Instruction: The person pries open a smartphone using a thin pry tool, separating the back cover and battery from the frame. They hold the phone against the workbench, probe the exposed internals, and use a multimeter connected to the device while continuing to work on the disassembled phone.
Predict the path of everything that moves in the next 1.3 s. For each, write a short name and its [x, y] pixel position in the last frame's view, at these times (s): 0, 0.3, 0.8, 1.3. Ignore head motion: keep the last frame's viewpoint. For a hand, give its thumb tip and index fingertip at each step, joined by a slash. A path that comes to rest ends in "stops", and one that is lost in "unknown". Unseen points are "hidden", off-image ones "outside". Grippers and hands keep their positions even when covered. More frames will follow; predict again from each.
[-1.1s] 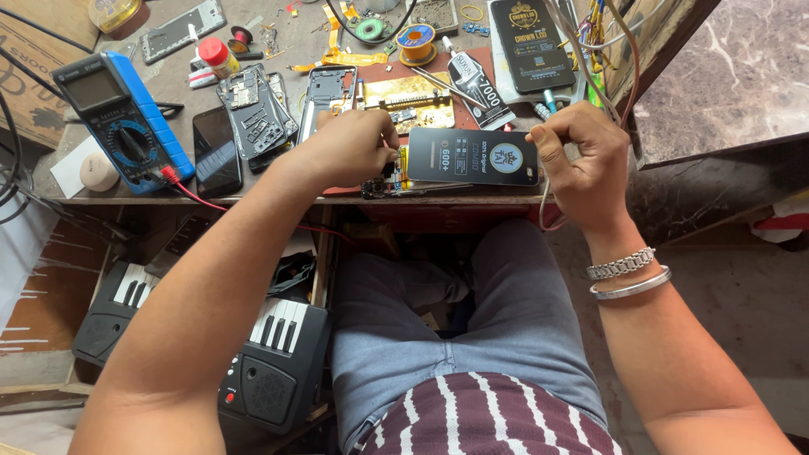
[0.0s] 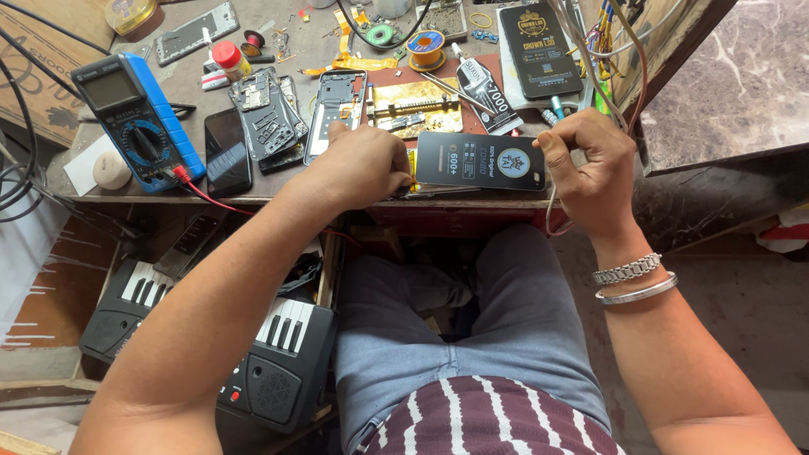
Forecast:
left hand: [403, 184]/[399, 181] [404, 183]/[399, 180] [405, 178]/[399, 172] [375, 228]/[361, 222]
right hand: [542, 132]/[549, 141] [541, 131]/[549, 142] [537, 133]/[543, 146] [483, 199]/[477, 137]

